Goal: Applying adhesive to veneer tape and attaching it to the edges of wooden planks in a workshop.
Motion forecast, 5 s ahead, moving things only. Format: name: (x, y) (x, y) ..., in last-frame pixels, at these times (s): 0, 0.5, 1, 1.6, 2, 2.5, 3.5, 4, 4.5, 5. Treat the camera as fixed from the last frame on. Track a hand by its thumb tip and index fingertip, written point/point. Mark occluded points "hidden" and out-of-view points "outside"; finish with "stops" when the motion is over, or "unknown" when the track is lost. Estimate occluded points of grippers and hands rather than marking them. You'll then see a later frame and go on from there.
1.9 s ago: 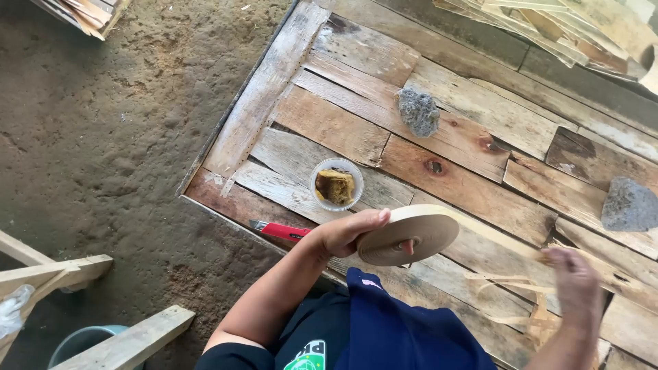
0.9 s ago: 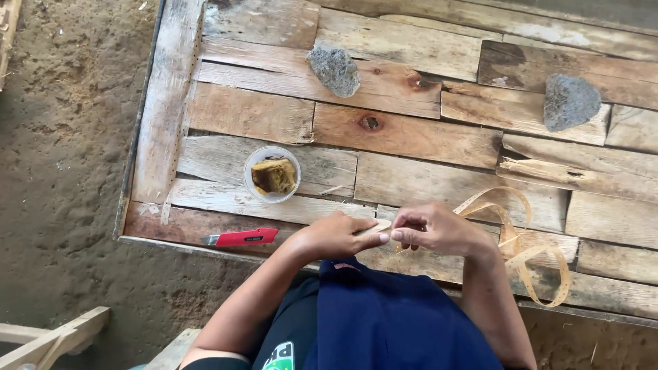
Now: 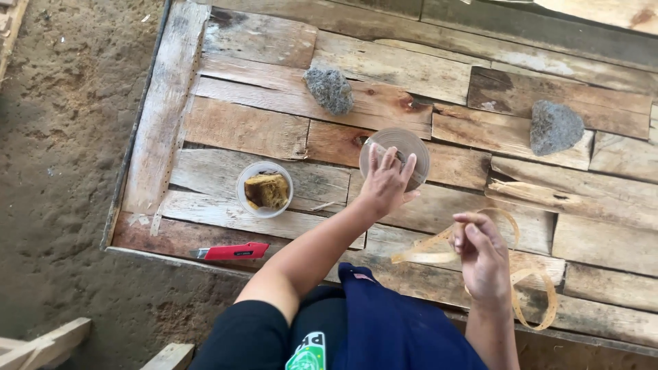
long perforated strip of veneer tape: (512, 257) (494, 263) (282, 190) (359, 249) (337, 251) (318, 261) (476, 267) (459, 252) (449, 253) (456, 252)
left hand: (415, 195)/(412, 157) (401, 208)/(424, 255) (266, 231)/(273, 228) (254, 207)/(265, 221) (201, 207)/(212, 229) (227, 244)/(247, 244) (355, 243)/(360, 230) (387, 331)/(383, 329) (358, 261)/(359, 253) (358, 262)/(357, 255)
right hand: (472, 227)/(457, 218) (426, 219)/(429, 197) (310, 120)/(315, 107) (280, 221)/(247, 196) (283, 214)/(255, 193) (271, 184)/(252, 174) (390, 248)/(388, 249) (439, 258)/(436, 258) (380, 251)/(384, 254) (381, 251)/(386, 256)

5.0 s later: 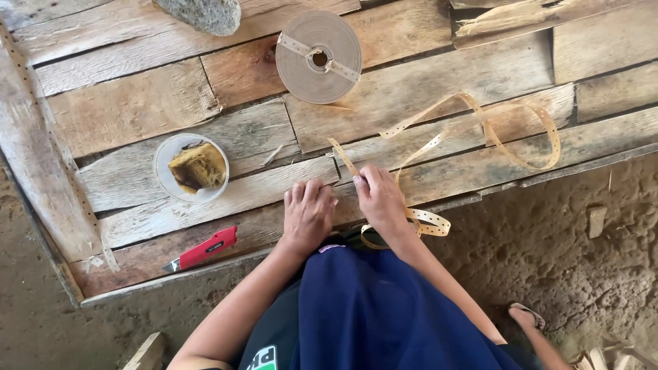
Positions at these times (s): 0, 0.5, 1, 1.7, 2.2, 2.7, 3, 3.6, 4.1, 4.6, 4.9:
long perforated strip of veneer tape: (437, 141) (429, 145) (426, 145) (422, 145) (420, 146) (423, 146) (424, 145) (425, 144) (423, 144) (429, 138) (432, 149)
left hand: (334, 203)/(329, 196) (321, 180)/(321, 145) (322, 176)/(338, 145) (320, 174)/(337, 144) (328, 173)/(335, 145) (341, 166)/(335, 144) (347, 179)/(338, 145) (350, 197)/(338, 143) (346, 200)/(336, 145) (347, 200)/(323, 140) (347, 201)/(322, 139)
right hand: (354, 179)/(362, 181) (340, 176)/(339, 180) (339, 174)/(337, 180) (339, 179)/(337, 182) (342, 193)/(339, 204) (336, 193)/(335, 207) (336, 193)/(334, 208) (341, 201)/(340, 211) (333, 205)/(339, 211) (333, 161)/(359, 140) (319, 138)/(355, 118)

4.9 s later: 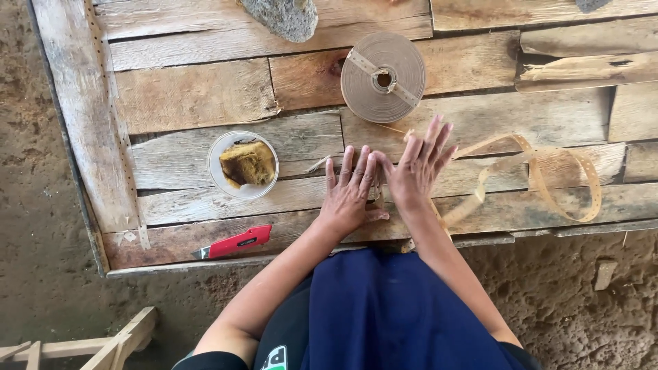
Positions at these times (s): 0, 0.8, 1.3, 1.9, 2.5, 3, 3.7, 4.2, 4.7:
long perforated strip of veneer tape: (482, 185) (495, 193) (507, 201) (528, 197) (521, 208) (503, 251) (328, 271) (293, 240) (265, 251)
left hand: (385, 219)/(373, 156) (391, 229)/(379, 160) (384, 202)/(382, 154) (435, 181)/(446, 149) (438, 190)/(441, 190) (362, 181)/(363, 174) (195, 161)/(185, 159) (177, 158)/(171, 161) (96, 158)/(77, 154)
right hand: (370, 154)/(408, 141) (371, 218)/(405, 189) (411, 215)/(431, 199) (456, 234)/(462, 226) (427, 230)/(432, 212) (377, 220)/(371, 211) (294, 207)/(299, 178) (232, 176)/(211, 118) (247, 187)/(239, 179)

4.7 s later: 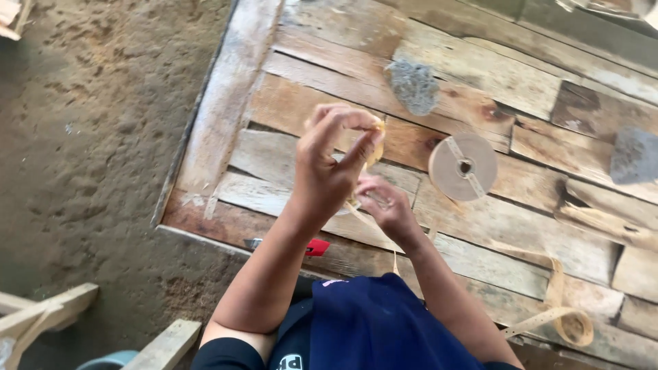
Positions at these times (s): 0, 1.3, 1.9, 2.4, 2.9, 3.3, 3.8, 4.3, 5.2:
long perforated strip of veneer tape: (393, 252) (516, 339) (515, 336) (518, 331) (522, 326) (532, 325) (541, 318) (532, 324) (523, 334)
left hand: (379, 133)/(375, 124) (429, 165)/(428, 161) (429, 165)/(427, 161) (431, 166)/(429, 158) (422, 161)/(412, 134) (422, 153)/(415, 134) (435, 147)/(412, 133) (426, 182)/(435, 169) (424, 203)/(436, 173)
right hand: (354, 199)/(354, 190) (417, 232)/(412, 236) (415, 224)/(408, 228) (416, 222)/(411, 227) (414, 223)/(409, 227) (412, 223)/(406, 230) (414, 221)/(410, 229) (407, 220)/(401, 227) (409, 232)/(404, 239)

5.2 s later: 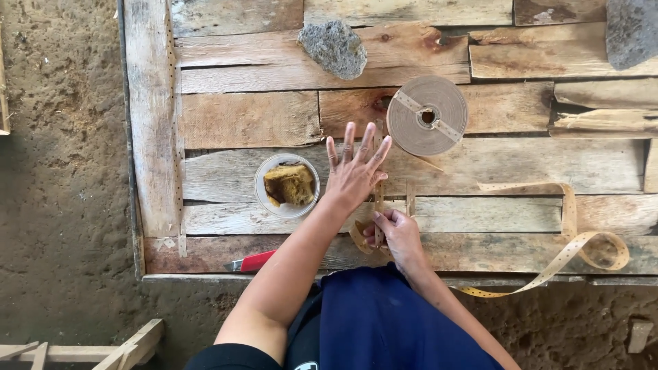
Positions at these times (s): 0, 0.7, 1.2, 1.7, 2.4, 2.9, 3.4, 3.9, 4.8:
roll of brown veneer tape: (428, 116) (428, 116) (428, 116) (428, 116) (428, 116) (428, 116) (448, 117) (449, 123) (449, 123)
long perforated strip of veneer tape: (519, 290) (519, 293) (517, 295) (519, 292) (479, 298) (540, 265) (532, 253) (517, 216) (522, 220)
left hand: (385, 174)/(387, 138) (386, 191)/(386, 157) (387, 204)/(390, 165) (388, 216)/(390, 164) (397, 168)/(376, 131) (398, 149)/(385, 113) (384, 141)/(367, 102) (421, 113)/(404, 77) (449, 153)/(446, 116)
right hand: (373, 212)/(373, 220) (371, 212)/(370, 223) (373, 216)/(371, 227) (377, 220)/(375, 231) (492, 218)/(486, 221) (430, 160)/(448, 158) (411, 148)/(442, 130) (447, 154)/(471, 156) (481, 179)/(465, 173)

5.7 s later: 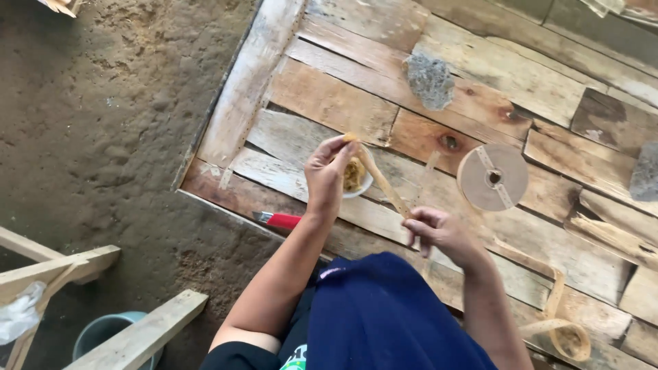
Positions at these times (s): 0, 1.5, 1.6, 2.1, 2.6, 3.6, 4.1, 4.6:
long perforated strip of veneer tape: (396, 200) (353, 215) (308, 168) (358, 189) (388, 213) (426, 236) (430, 241) (429, 235)
left hand: (353, 142)/(350, 137) (245, 49)/(241, 37) (255, 56)/(251, 40) (381, 79)/(378, 11) (411, 100)/(412, 94) (405, 99)/(403, 93) (404, 101)/(393, 71) (401, 78)/(393, 66)
right hand: (406, 224)/(402, 225) (340, 168)/(359, 125) (350, 153)/(369, 134) (366, 139)/(362, 132) (392, 148)/(382, 154) (384, 142)/(375, 147) stops

